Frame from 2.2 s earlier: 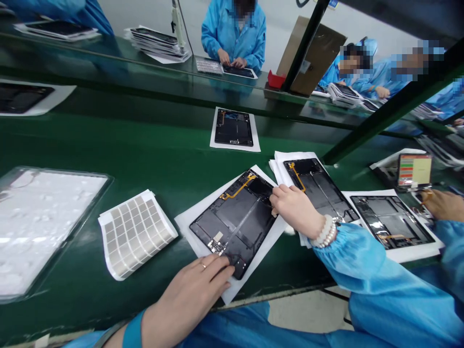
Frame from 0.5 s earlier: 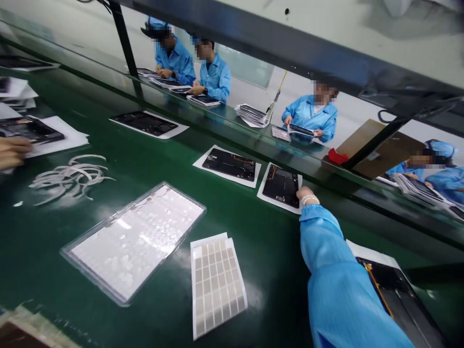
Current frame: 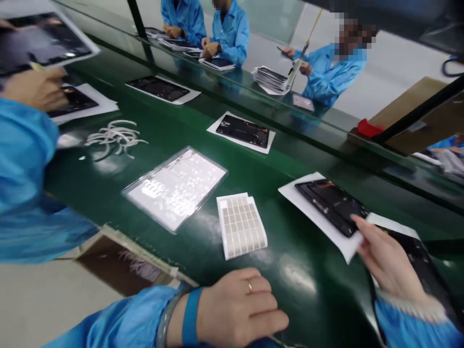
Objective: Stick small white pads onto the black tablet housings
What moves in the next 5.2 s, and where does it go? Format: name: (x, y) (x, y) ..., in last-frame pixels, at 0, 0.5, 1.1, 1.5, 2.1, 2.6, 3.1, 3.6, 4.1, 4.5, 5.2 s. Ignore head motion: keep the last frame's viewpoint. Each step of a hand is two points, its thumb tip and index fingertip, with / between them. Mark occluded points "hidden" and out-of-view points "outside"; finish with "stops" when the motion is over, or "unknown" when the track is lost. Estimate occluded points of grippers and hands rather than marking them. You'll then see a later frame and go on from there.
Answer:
black tablet housing on white paper: (332, 204) (324, 246) stops
sheet of gray adhesive pads: (241, 225) (242, 231) (242, 237) (236, 237) (237, 237) (239, 233) (266, 225) stops
small gray adhesive pad: hidden hidden hidden hidden (247, 206) (264, 206) (293, 250) (291, 248) (293, 249) hidden hidden
left hand: (276, 319)/(280, 317) (242, 210)/(238, 198) (246, 205)/(240, 207) (246, 204)/(241, 208) (247, 210)/(240, 210) (244, 204)/(244, 199) (284, 258)/(287, 257) (281, 256)/(287, 254) (288, 261)/(293, 251) stops

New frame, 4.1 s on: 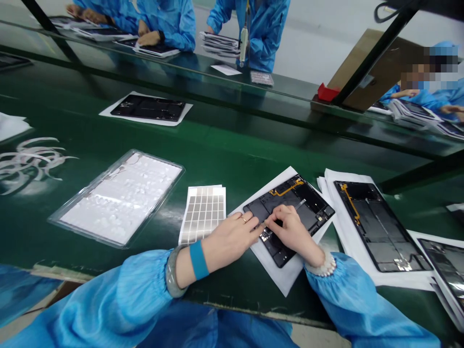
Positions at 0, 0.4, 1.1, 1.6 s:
left hand: (258, 237)/(263, 226) (260, 236)/(263, 228) (261, 235)/(263, 224) (268, 255)/(292, 225)
right hand: (266, 219)/(267, 226) (279, 209)/(275, 206) (277, 210)/(274, 212) (316, 178)/(305, 176)

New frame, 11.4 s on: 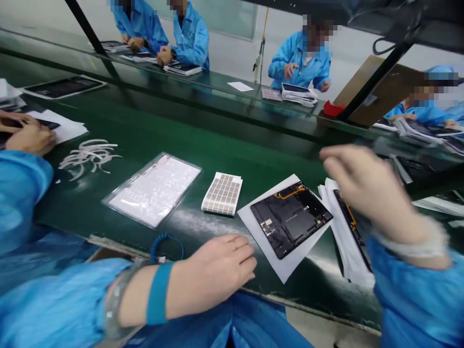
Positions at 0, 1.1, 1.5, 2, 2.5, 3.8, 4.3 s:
small white pad: hidden hidden hidden hidden (163, 164) (167, 190) (161, 188)
left hand: (256, 262)/(255, 258) (200, 178)/(203, 178) (134, 181)/(141, 183) (166, 161)/(162, 156) (159, 165)/(160, 172) (161, 194)/(168, 192) (157, 192)/(161, 189)
right hand: (320, 174)/(313, 169) (260, 191)/(258, 195) (219, 202)/(222, 208) (191, 231)/(195, 238) (160, 177)/(164, 184) (170, 191)/(172, 195) (164, 190)/(164, 193)

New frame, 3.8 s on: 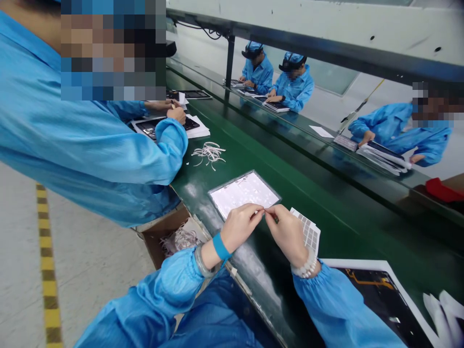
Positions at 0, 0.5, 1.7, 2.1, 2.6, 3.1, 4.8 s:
black tablet housing on white paper: (370, 304) (370, 304) (370, 304) (370, 304) (345, 301) (333, 297) (316, 184)
small white pad: (265, 210) (263, 206) (323, 283) outside hidden hidden hidden
left hand: (261, 212)/(265, 211) (259, 208)/(262, 207) (324, 283)/(319, 288) outside outside outside outside
right hand: (267, 212)/(264, 215) (266, 210)/(261, 211) (323, 286)/(318, 287) outside outside (408, 344)/(412, 346) unknown

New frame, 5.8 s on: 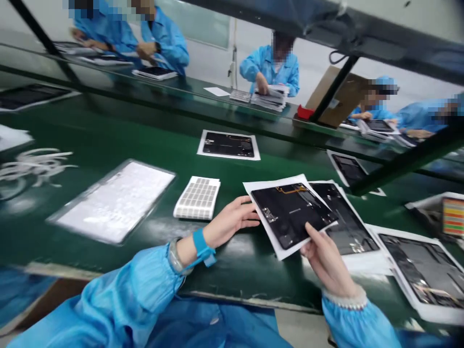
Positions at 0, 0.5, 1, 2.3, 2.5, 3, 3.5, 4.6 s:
black tablet housing on white paper: (294, 212) (271, 229) stops
sheet of gray adhesive pads: (198, 197) (197, 200) (204, 211) (192, 198) stops
small gray adhesive pad: hidden hidden (207, 189) (237, 232) stops
left hand: (260, 207)/(262, 204) (191, 182)/(194, 177) (204, 191)/(202, 192) (225, 244)/(234, 239) (225, 244)/(234, 239) (225, 242)/(233, 237) (230, 245)/(238, 233) (236, 249)/(238, 232)
right hand: (306, 224)/(309, 236) (287, 238)/(297, 258) (213, 192)/(211, 193) (241, 227)/(243, 236) (241, 228)/(243, 237) (241, 227)/(243, 237) (241, 228)/(243, 238) (254, 219)/(256, 227)

